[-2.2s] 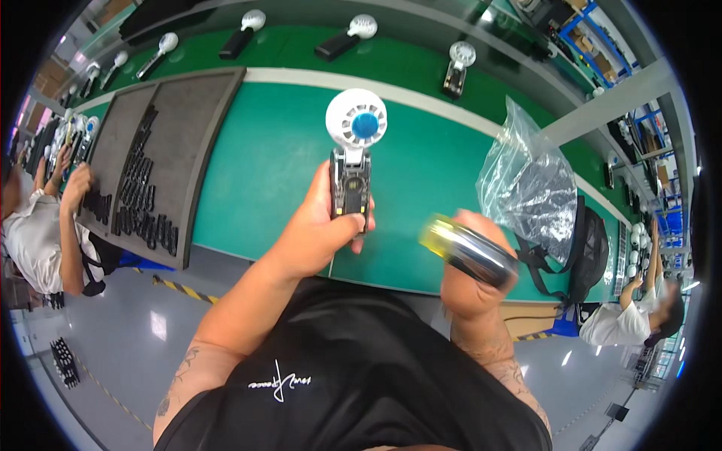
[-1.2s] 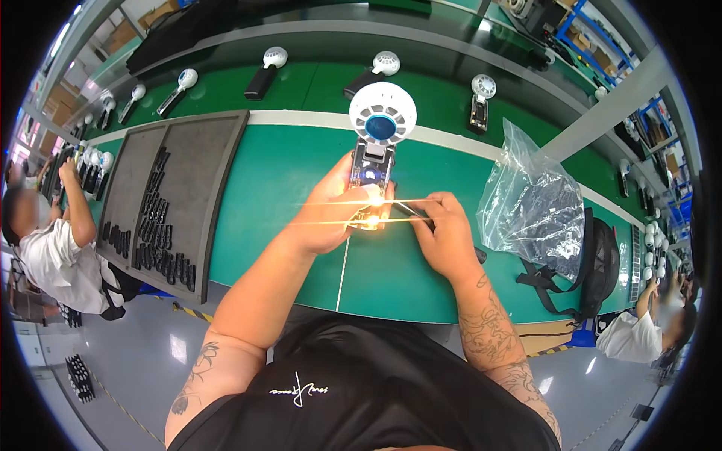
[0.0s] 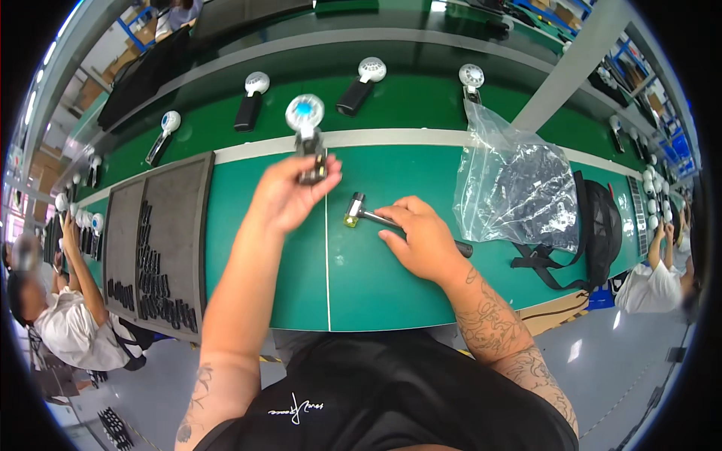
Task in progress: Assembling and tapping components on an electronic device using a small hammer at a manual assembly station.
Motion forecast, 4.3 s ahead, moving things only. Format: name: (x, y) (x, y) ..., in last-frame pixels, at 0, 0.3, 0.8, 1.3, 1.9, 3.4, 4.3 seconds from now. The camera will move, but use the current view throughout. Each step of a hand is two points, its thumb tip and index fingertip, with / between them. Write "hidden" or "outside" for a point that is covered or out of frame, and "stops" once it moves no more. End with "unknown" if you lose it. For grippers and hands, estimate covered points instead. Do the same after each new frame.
small hammer with yellow tip: (400, 227) (398, 225) (399, 227) (402, 225) (412, 219) (389, 220) (377, 237)
handheld fan with white head: (308, 138) (310, 76) (340, 77) stops
handheld fan with white head: (361, 85) (361, 85) (384, 77) (363, 77) (371, 78) stops
left hand: (309, 156)/(321, 151) (324, 106)/(316, 98) (391, 98)/(372, 90) (365, 101)/(348, 109) (359, 216)/(358, 200) (190, 307)/(186, 306) (277, 283)/(272, 289)
right hand: (393, 235)/(386, 214) (393, 236)/(385, 214) (397, 238)/(389, 213) (394, 239)/(387, 213) (409, 235)/(399, 208) (393, 231)/(382, 205) (299, 278)/(286, 260)

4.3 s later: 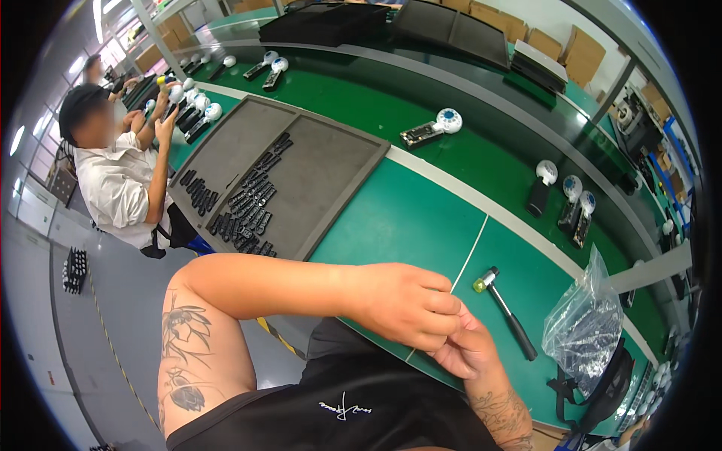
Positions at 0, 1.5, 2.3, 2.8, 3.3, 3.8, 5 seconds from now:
small hammer with yellow tip: (505, 311) (505, 311) (505, 311) (505, 311) (505, 311) (505, 311) (511, 325)
handheld fan with white head: (275, 72) (298, 80) (303, 360) (411, 337) (461, 315) (493, 329) (416, 333)
small dark plastic cover: hidden (450, 316) (476, 313) (471, 326) (440, 318) (452, 310) (435, 293)
left hand: (437, 322)/(435, 327) (307, 93)/(303, 85) (393, 323)/(412, 298) (420, 326)/(436, 292) (421, 333)/(430, 281) (441, 332)/(449, 284) (431, 320)/(445, 280)
right hand: (443, 324)/(434, 300) (459, 321)/(456, 301) (480, 327)/(487, 297) (475, 331)/(487, 304) (439, 328)/(451, 305) (449, 322)/(458, 307) (501, 330)/(501, 320)

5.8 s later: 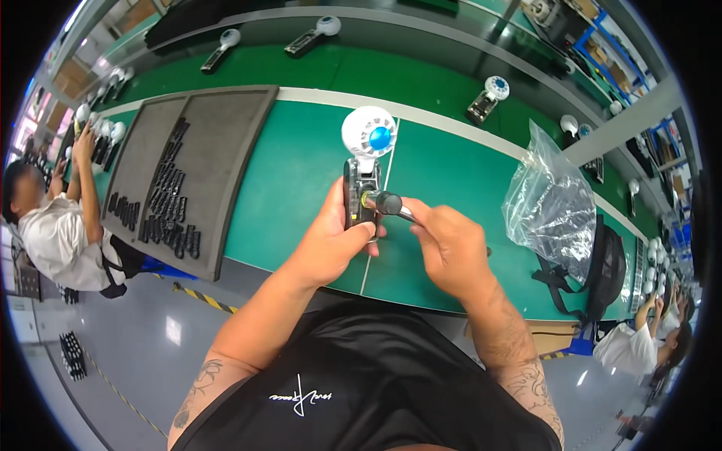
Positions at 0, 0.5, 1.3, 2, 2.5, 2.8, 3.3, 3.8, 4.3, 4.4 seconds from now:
small hammer with yellow tip: (415, 219) (514, 303) (429, 267) (427, 255) (436, 234) (486, 237) (464, 231) (447, 242) (416, 220) (493, 292)
handheld fan with white head: (364, 169) (364, 171) (362, 179) (364, 180) (365, 184) (360, 174) (297, 159) (409, 222) (358, 179) (356, 178)
small dark plastic cover: (365, 201) (363, 207) (366, 214) (368, 214) (365, 216) hidden hidden hidden (361, 213) (359, 215)
left hand: (370, 231)/(372, 183) (370, 241)/(372, 189) (358, 254)/(363, 182) (361, 252)/(365, 180) (366, 236)/(369, 181) (351, 191)/(369, 185) (289, 162)/(319, 171) (400, 253)/(403, 238) (371, 249)/(355, 175) (368, 250)/(353, 176)
right hand: (421, 240)/(414, 209) (437, 266)/(433, 240) (429, 262)/(422, 236) (439, 270)/(436, 248) (434, 255)/(429, 229) (469, 241)/(467, 235) (456, 239)/(454, 236) (440, 252)/(433, 212) (417, 252)/(420, 227) (434, 268)/(441, 241)

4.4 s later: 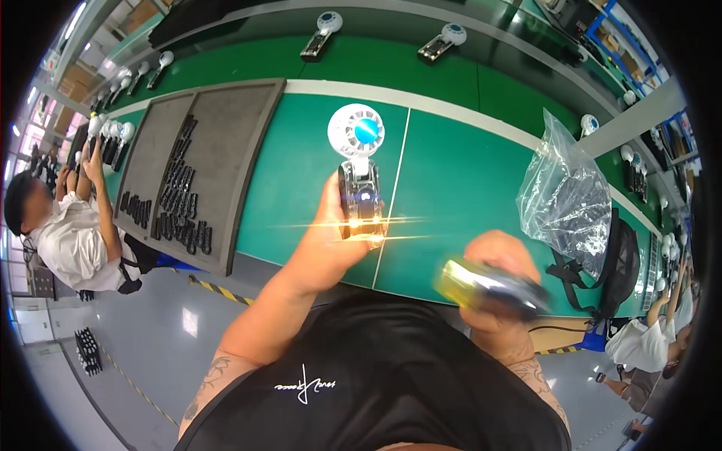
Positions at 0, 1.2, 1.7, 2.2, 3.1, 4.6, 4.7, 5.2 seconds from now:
small hammer with yellow tip: (494, 289) (445, 214) (456, 212) (457, 208) (453, 214) (462, 224) (464, 225) (456, 226)
handheld fan with white head: (359, 171) (319, 150) (344, 150) (323, 153) (324, 119) (404, 59) stops
handheld fan with white head: hidden (142, 74) (142, 74) (142, 74) (142, 74) (142, 74) (142, 74) (176, 61)
small dark plastic cover: (363, 209) (326, 185) (349, 176) (329, 177) hidden hidden hidden hidden
left hand: (372, 243)/(357, 169) (329, 185)/(334, 149) (355, 200)/(351, 154) (347, 200)/(335, 158) (340, 156)/(325, 125) (201, 71)/(190, 74) (197, 72)/(185, 76) (184, 83)/(174, 77)
right hand: (436, 263)/(440, 235) (450, 220)/(443, 200) (458, 218)/(458, 204) (461, 212)/(463, 200) (451, 219)/(453, 206) (465, 230)/(467, 217) (462, 230)/(465, 214) (454, 231)/(460, 216)

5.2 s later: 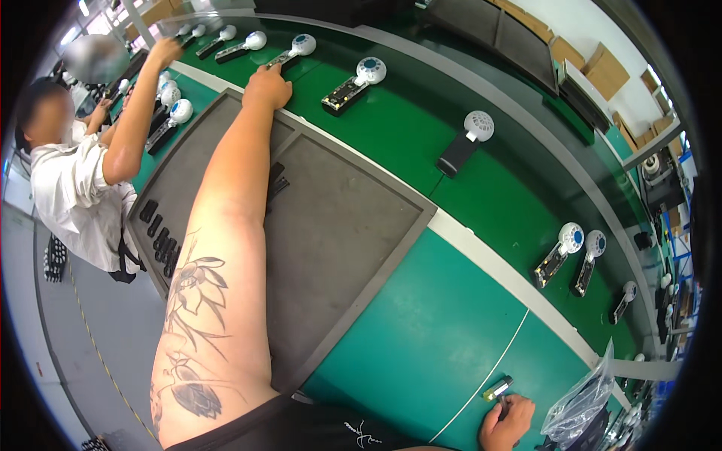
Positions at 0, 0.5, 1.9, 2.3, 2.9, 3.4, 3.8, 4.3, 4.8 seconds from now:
small hammer with yellow tip: (503, 408) (502, 408) (485, 361) (478, 358) (454, 344) stops
handheld fan with white head: (290, 53) (296, 58) (260, 159) (264, 183) outside (361, 421) (405, 271) (408, 289) (489, 326)
small dark plastic cover: hidden hidden hidden hidden hidden hidden (466, 349) (469, 358) (482, 340)
left hand: (284, 84)/(274, 68) (285, 77)/(273, 66) (251, 174)/(253, 163) (266, 193)/(268, 173) (369, 377)/(378, 377) (412, 354)/(426, 334) (450, 270)/(464, 240) (453, 281)/(463, 250) (438, 323)/(462, 257)
right hand: (496, 404)/(507, 394) (493, 404)/(505, 393) (482, 359)/(490, 352) (477, 357)/(486, 345) (398, 368)/(391, 338) (475, 360)/(483, 318) (478, 360)/(492, 320) (473, 370)/(488, 335) (481, 352)/(504, 325)

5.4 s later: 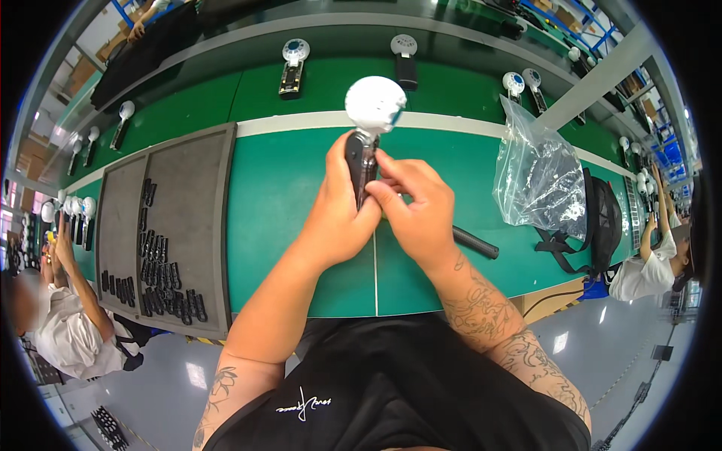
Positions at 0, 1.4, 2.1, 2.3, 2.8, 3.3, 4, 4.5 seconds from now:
small hammer with yellow tip: (458, 235) (500, 204) (426, 187) (420, 186) (420, 187) (418, 188) (424, 187) (424, 184)
handheld fan with white head: (368, 140) (346, 128) (338, 134) (341, 134) (327, 136) (326, 136) (331, 117) (287, 52)
small dark plastic cover: (373, 171) (351, 159) (341, 166) (344, 168) (331, 170) (331, 169) (335, 141) hidden
left hand: (372, 201)/(357, 139) (360, 174)/(355, 136) (339, 160)/(350, 146) (342, 165)/(353, 149) (331, 162)/(339, 144) (332, 161)/(339, 146) (336, 142)/(332, 121) (327, 142)/(313, 113)
right hand: (379, 193)/(381, 165) (423, 189)/(418, 152) (427, 199)/(423, 179) (423, 196)/(419, 174) (417, 202)/(415, 177) (417, 202)/(416, 177) (421, 201)/(419, 175) (424, 195)/(420, 172)

